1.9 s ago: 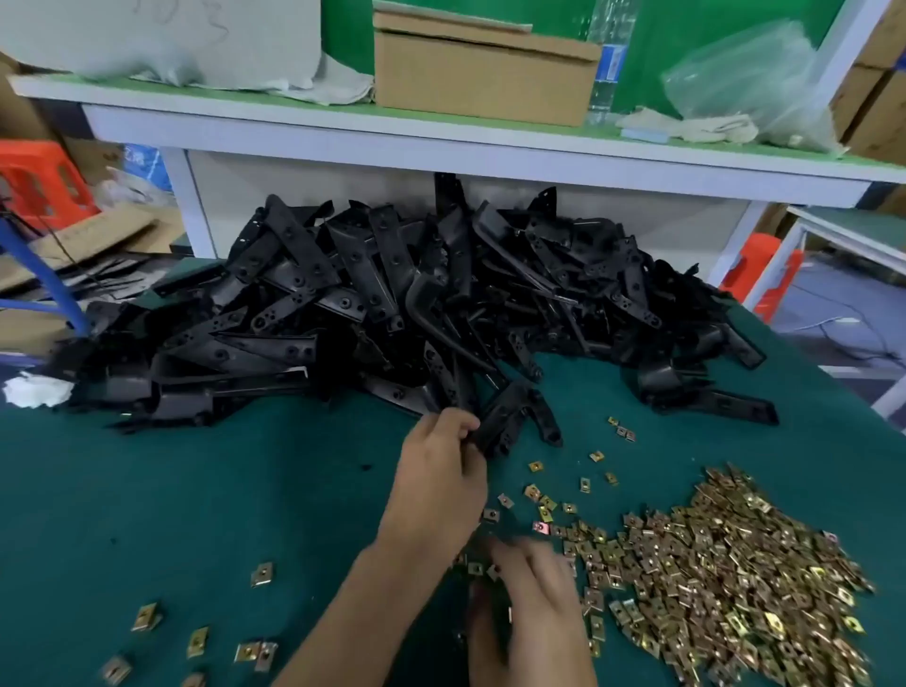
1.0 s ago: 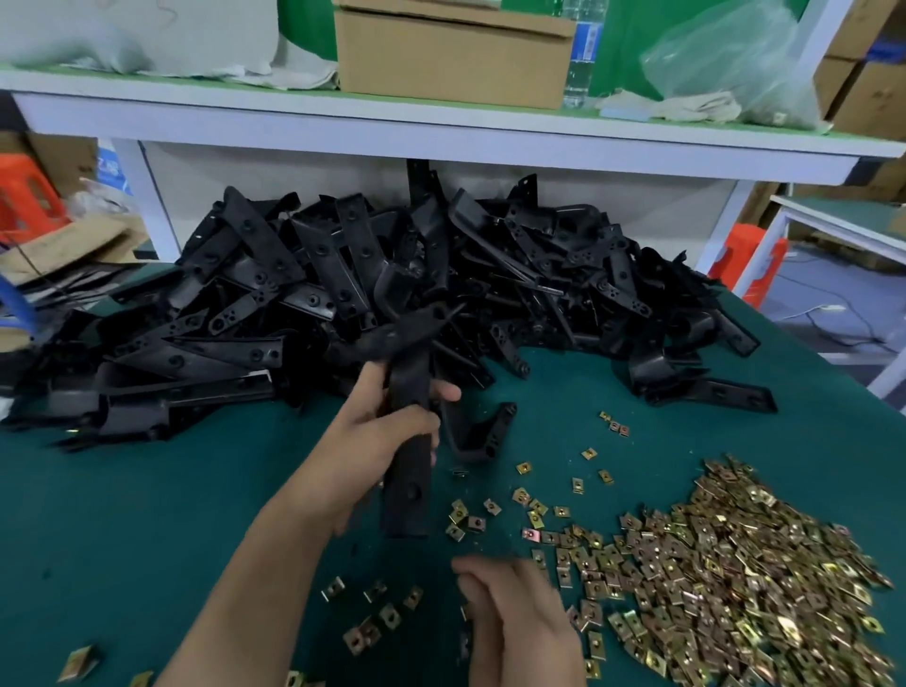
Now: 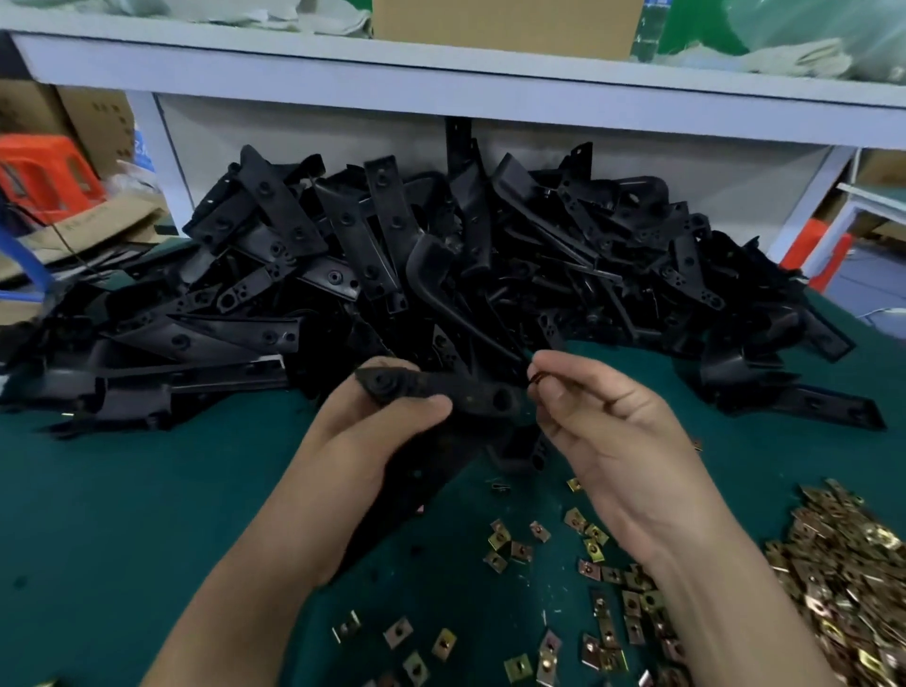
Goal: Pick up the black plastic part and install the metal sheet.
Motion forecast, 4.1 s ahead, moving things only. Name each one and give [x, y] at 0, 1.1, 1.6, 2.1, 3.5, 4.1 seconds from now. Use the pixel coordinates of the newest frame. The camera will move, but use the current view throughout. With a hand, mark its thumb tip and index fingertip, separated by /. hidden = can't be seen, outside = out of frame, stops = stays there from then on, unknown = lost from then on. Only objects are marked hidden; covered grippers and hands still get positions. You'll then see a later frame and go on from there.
black plastic bracket: [432, 442] [464, 472] [372, 400] [397, 420] [436, 449] [446, 462]
brass metal clip: [535, 380] [522, 509] [443, 392] [479, 432] [511, 488] [510, 509]
brass metal clip: hidden hidden [494, 559] [503, 453] [504, 432] [481, 460]
left hand: [444, 399]/[432, 406] [521, 491]/[491, 451] [406, 387]/[400, 393] [444, 391]/[438, 400] [497, 452]/[502, 437] [487, 467]/[483, 445]
right hand: [546, 390]/[533, 358] [520, 502]/[517, 508] [484, 541]/[480, 518] [505, 456]/[488, 452] [514, 448]/[509, 411] [490, 466]/[488, 431]

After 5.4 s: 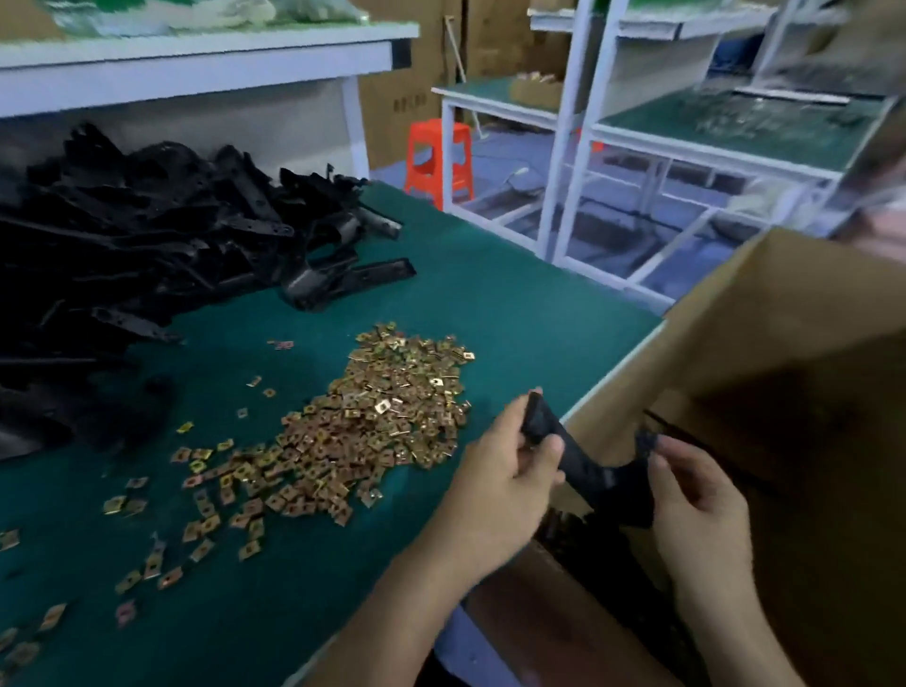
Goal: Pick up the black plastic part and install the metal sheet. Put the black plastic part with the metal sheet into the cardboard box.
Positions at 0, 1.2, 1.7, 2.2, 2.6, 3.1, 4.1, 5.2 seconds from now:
black plastic bracket: [55, 427] [55, 427] [24, 448] outside outside outside outside outside
brass metal clip: hidden hidden hidden [96, 498] [49, 474] outside outside outside
left hand: [556, 439]/[551, 398] outside outside/[42, 427] outside outside outside outside outside
right hand: [655, 453]/[646, 438] [53, 463]/[97, 381] outside/[17, 427] [85, 492]/[92, 471] [81, 466]/[66, 470] outside outside outside

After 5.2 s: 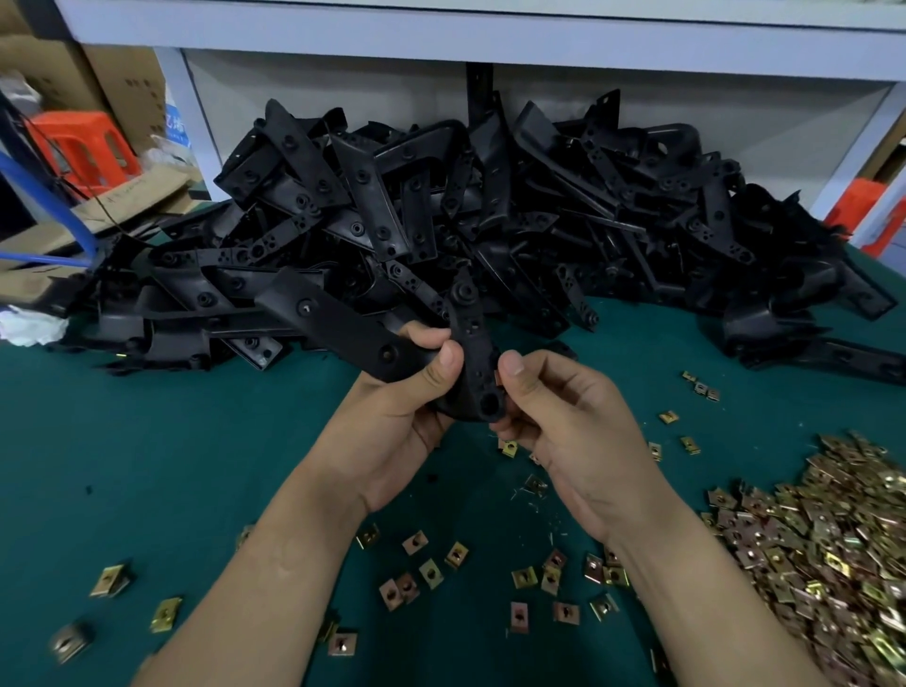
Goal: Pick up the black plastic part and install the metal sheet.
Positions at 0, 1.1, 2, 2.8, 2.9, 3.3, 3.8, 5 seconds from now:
black plastic bracket: [401, 357] [377, 352] [383, 350] [406, 363] [407, 364] [426, 380] [393, 359] [635, 400]
brass metal clip: [500, 377] [459, 371] [464, 375] [479, 416] [481, 418] [498, 443] [476, 393] [795, 440]
brass metal clip: hidden hidden [569, 421] [504, 362] [504, 362] [503, 381] [472, 343] [773, 371]
left hand: [455, 352]/[449, 341] [442, 335]/[422, 347] [445, 339]/[430, 344] [467, 354]/[466, 352] [470, 358]/[467, 354] [489, 381]/[480, 382] [450, 342]/[453, 351] [599, 346]/[618, 288]
right hand: [505, 358]/[501, 395] [491, 457]/[494, 445] [533, 401]/[536, 393] [515, 380]/[501, 349] [512, 376]/[500, 345] [504, 393]/[504, 361] [495, 393]/[486, 351] [738, 450]/[781, 368]

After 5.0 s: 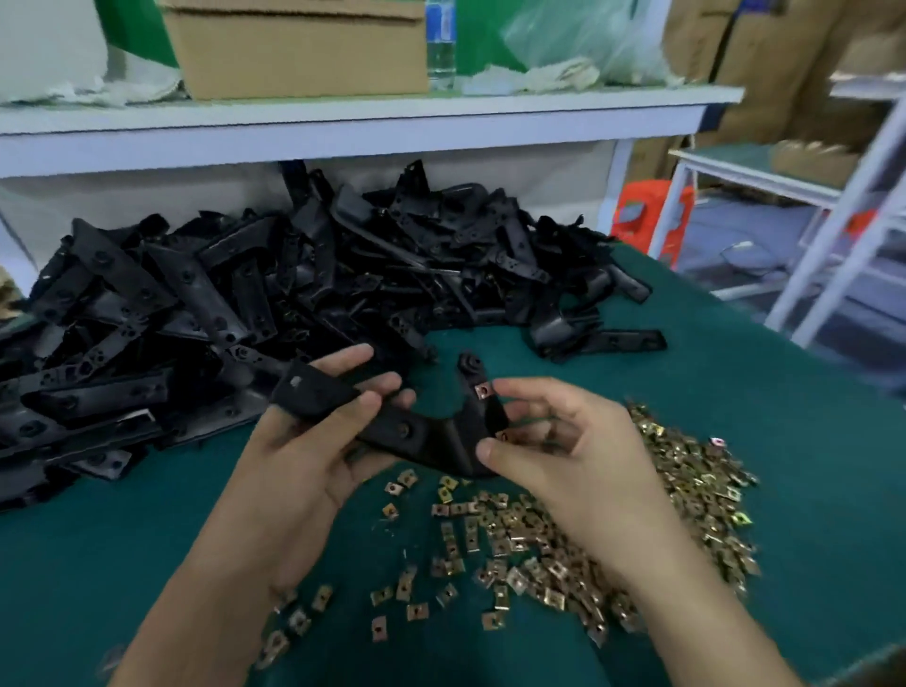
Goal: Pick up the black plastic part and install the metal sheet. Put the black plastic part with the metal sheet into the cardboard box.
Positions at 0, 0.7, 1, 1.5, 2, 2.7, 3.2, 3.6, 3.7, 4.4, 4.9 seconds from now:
black plastic bracket: [411, 432] outside hidden hidden hidden hidden hidden hidden hidden hidden hidden
black plastic bracket: [354, 426] [354, 426] [354, 426] [354, 426] [329, 436] [279, 502] [292, 510] [297, 516] [300, 517] [307, 520] [299, 521]
brass metal clip: hidden hidden hidden hidden [410, 501] [414, 451] [374, 418] [355, 430] [350, 434] [335, 442] [341, 436]
brass metal clip: hidden hidden hidden hidden hidden hidden hidden hidden hidden [443, 439] [492, 426]
left hand: [365, 403]/[375, 355] outside [760, 493]/[774, 425] [312, 439]/[267, 411] [291, 396]/[293, 413] [306, 429]/[307, 419] [321, 445]/[322, 408] [326, 448]/[342, 418] [331, 455]/[348, 422] [340, 453]/[351, 420] [335, 446]/[340, 429]
right hand: [476, 451]/[486, 388] outside outside [464, 518]/[480, 425] [408, 511]/[393, 505] [403, 454]/[401, 448] [375, 428]/[360, 418] [366, 433]/[352, 417] [360, 438]/[347, 421] [344, 445]/[339, 432] [482, 432]/[472, 413]

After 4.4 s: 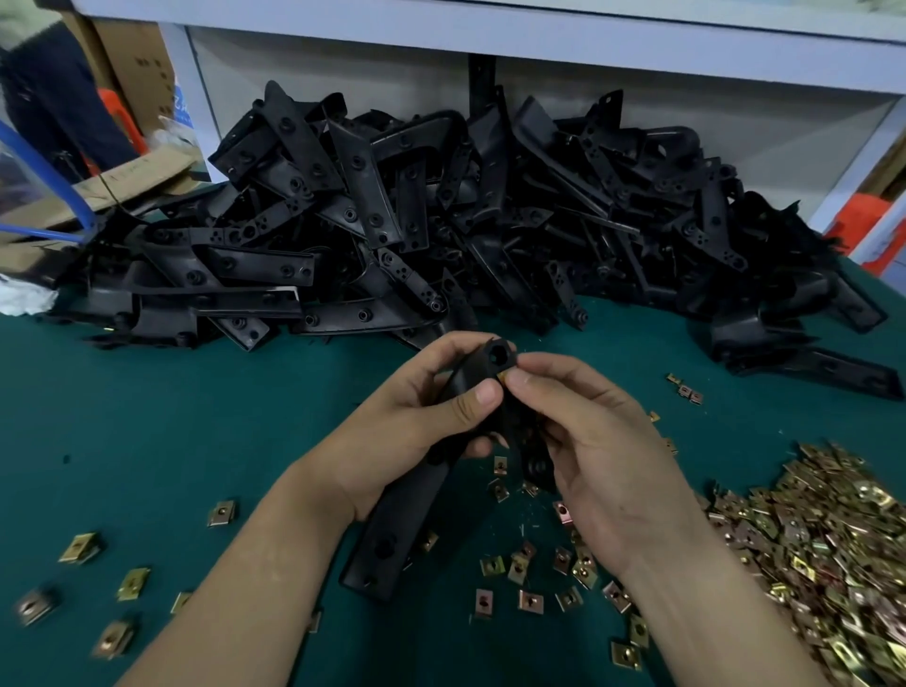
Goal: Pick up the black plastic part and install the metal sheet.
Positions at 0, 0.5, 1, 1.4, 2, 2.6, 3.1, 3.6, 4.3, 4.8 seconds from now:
black plastic bracket: [439, 453] [425, 450] [421, 459] [423, 464] [424, 466] [425, 465] [422, 467] [428, 461] [425, 453] [424, 449]
brass metal clip: [653, 416] [644, 421] [605, 395] [532, 386] [535, 380] [521, 385] [503, 392] [500, 374] [492, 360] [485, 353]
brass metal clip: hidden hidden hidden hidden hidden hidden hidden [645, 454] [535, 390] [528, 398]
left hand: [499, 391]/[514, 358] [488, 382]/[491, 366] [488, 400]/[499, 367] [497, 405]/[506, 367] [501, 410]/[511, 376] [500, 409]/[512, 368] [497, 410]/[507, 369] [493, 394]/[500, 373] [493, 392]/[501, 362] [486, 385]/[494, 353]
right hand: [518, 382]/[509, 365] [634, 425]/[624, 399] [612, 402]/[591, 390] [534, 391]/[530, 380] [542, 392]/[534, 372] [535, 391]/[530, 369] [507, 397]/[504, 383] [636, 444]/[639, 434] [550, 398]/[536, 380] [536, 375]/[517, 411]

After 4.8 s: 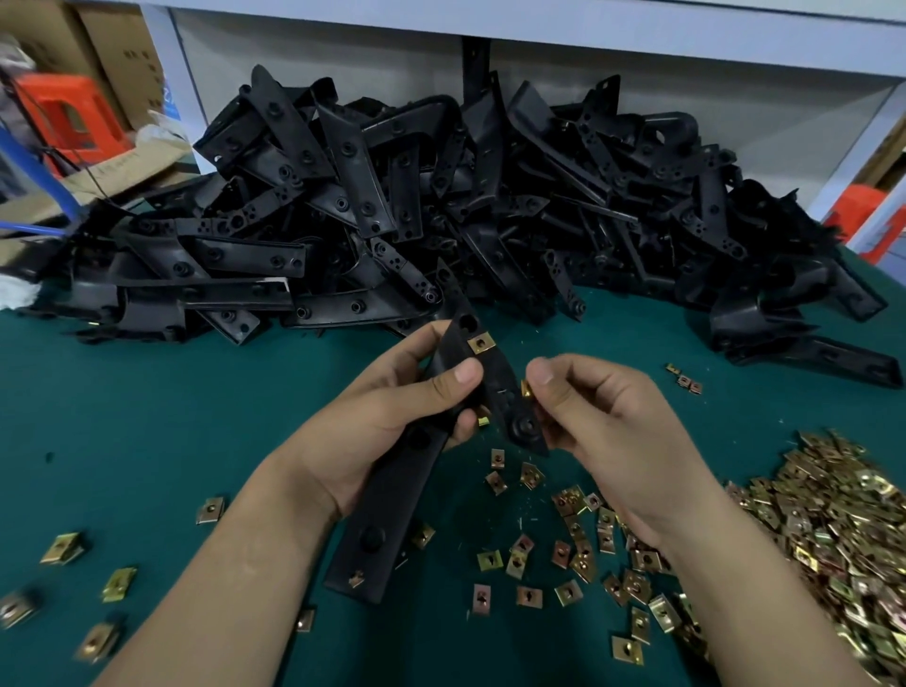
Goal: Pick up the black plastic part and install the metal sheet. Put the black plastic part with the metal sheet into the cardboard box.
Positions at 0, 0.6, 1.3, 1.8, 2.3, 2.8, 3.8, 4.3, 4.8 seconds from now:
black plastic bracket: [419, 442] [417, 458] [419, 461] [409, 432] [513, 364] outside hidden hidden hidden
black plastic bracket: hidden hidden hidden hidden hidden hidden [390, 289] [390, 289] [416, 313]
brass metal clip: [481, 343] [489, 371] [495, 366] [461, 333] [553, 257] outside hidden hidden hidden
brass metal clip: [525, 388] [520, 429] [513, 423] [493, 379] [597, 302] outside hidden hidden hidden
left hand: [482, 375]/[490, 343] [483, 402]/[495, 370] [498, 396]/[490, 373] [464, 361]/[463, 338] [543, 392]/[544, 308] outside [773, 559]/[890, 541] [400, 351]/[373, 276] [394, 325]/[389, 306]
right hand: [533, 364]/[514, 402] [518, 414]/[538, 452] [520, 412]/[502, 436] [478, 409]/[485, 390] [588, 324]/[597, 304] outside [825, 541]/[865, 489] [457, 465]/[460, 452] [516, 408]/[503, 404]

